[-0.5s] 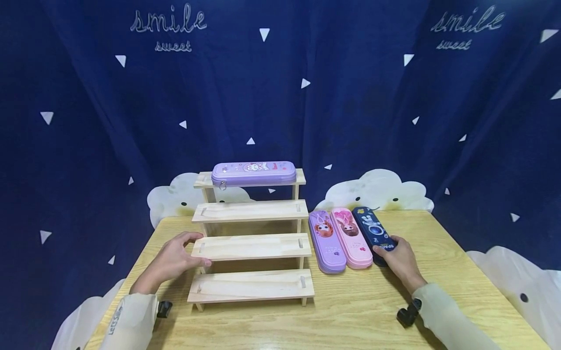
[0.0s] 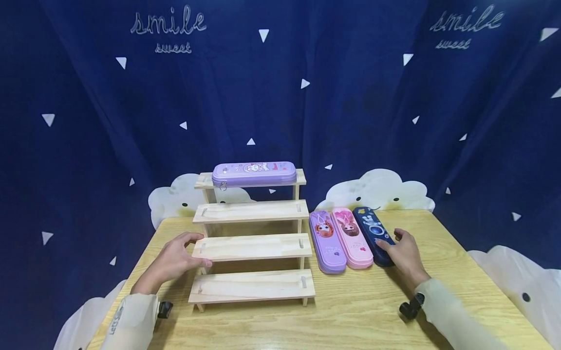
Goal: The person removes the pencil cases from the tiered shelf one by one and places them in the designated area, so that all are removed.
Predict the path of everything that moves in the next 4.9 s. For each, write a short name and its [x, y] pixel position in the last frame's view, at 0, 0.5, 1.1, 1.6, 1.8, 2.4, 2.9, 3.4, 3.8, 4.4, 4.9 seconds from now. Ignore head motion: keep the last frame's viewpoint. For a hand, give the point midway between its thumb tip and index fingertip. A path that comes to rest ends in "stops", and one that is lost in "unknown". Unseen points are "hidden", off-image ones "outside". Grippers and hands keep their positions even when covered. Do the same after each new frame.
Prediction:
light purple pencil case with white cartoon character: [254, 173] [254, 173] [254, 173] [254, 173] [254, 173] [253, 174] [254, 174] [265, 174] [282, 169] [324, 169] [376, 170]
right hand: [390, 233] [396, 177] [348, 138] [300, 149] [292, 156] [281, 170] [279, 172] [288, 173] [306, 172] [348, 173] [397, 181]

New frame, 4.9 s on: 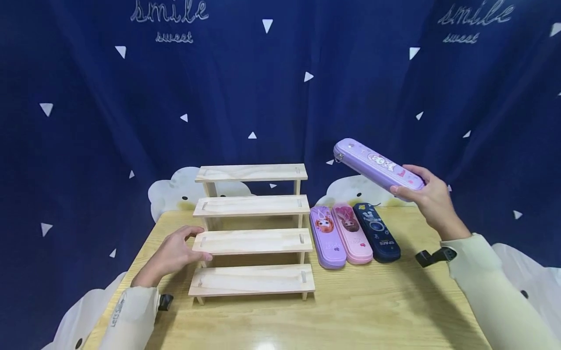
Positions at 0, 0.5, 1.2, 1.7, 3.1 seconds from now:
light purple pencil case with white cartoon character: [379, 166] [414, 186] [405, 222] [398, 224] [398, 227]
right hand: [401, 178] [431, 197] [421, 231] [410, 237] [408, 243]

